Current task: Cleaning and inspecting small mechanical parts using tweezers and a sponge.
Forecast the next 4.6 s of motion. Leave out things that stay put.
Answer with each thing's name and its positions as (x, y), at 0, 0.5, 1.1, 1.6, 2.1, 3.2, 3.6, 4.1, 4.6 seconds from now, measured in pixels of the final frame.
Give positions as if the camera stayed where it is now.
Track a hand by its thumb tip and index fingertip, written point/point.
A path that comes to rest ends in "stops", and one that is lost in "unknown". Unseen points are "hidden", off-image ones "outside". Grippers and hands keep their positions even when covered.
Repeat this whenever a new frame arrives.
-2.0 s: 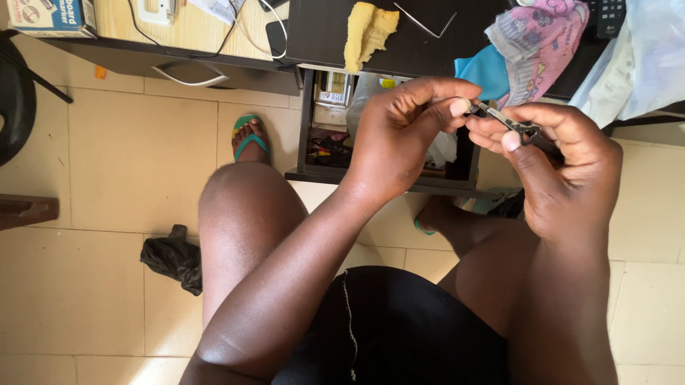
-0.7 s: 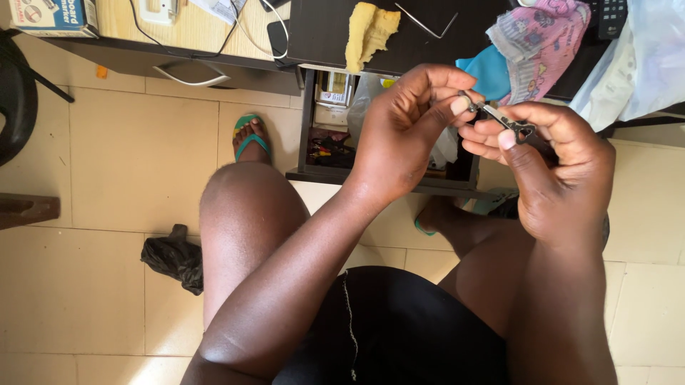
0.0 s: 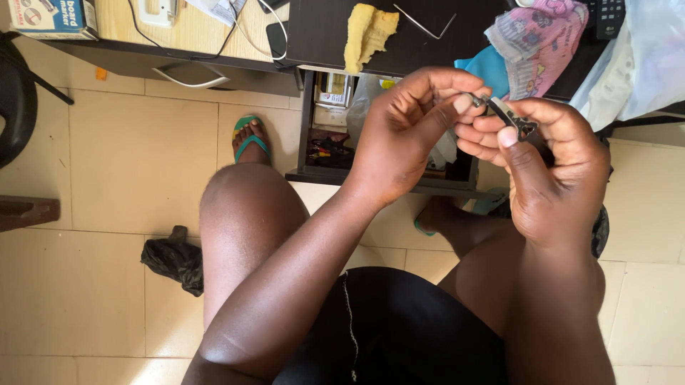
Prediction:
right hand: (505, 132)/(508, 114) (501, 134)/(503, 120) (503, 134)/(503, 119) (498, 136)/(496, 121) (506, 133)/(497, 123) (515, 124)/(509, 118) (506, 133)/(506, 123) (507, 133)/(507, 123) (505, 128)/(508, 115)

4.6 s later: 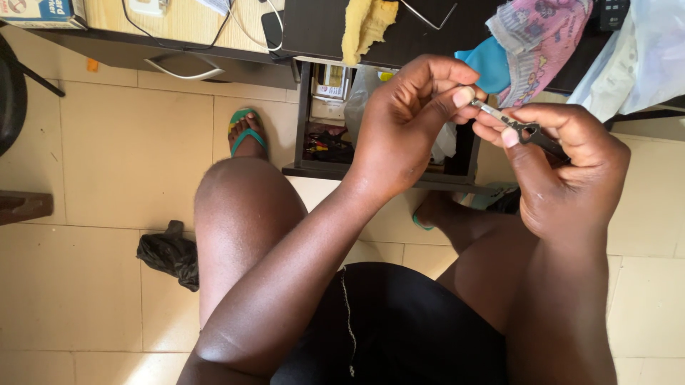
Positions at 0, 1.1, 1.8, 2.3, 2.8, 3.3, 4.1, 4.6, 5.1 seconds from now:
black-handled metal tweezer tool: (521, 128) (522, 131) (528, 127) (528, 127) (518, 131) (525, 125) (534, 127) (538, 132) (521, 131)
right hand: (511, 124)/(514, 111) (511, 128)/(515, 115) (516, 125)/(517, 112) (516, 126)/(515, 112) (509, 127)/(507, 115) (513, 120)/(512, 109) (514, 131)/(518, 116) (519, 140)/(526, 120) (501, 142)/(512, 114)

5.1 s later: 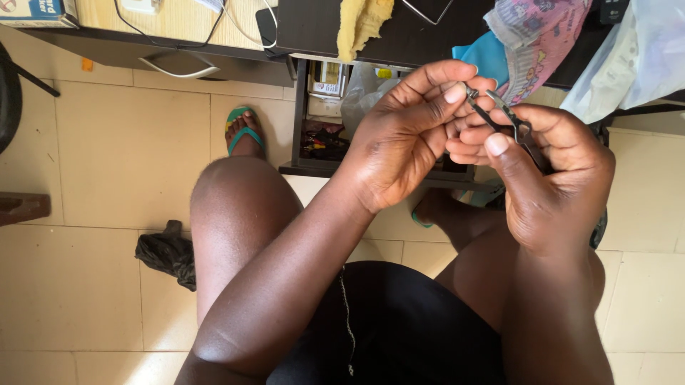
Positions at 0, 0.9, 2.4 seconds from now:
right hand: (498, 140)/(508, 112) (492, 126)/(497, 109) (494, 129)/(500, 120)

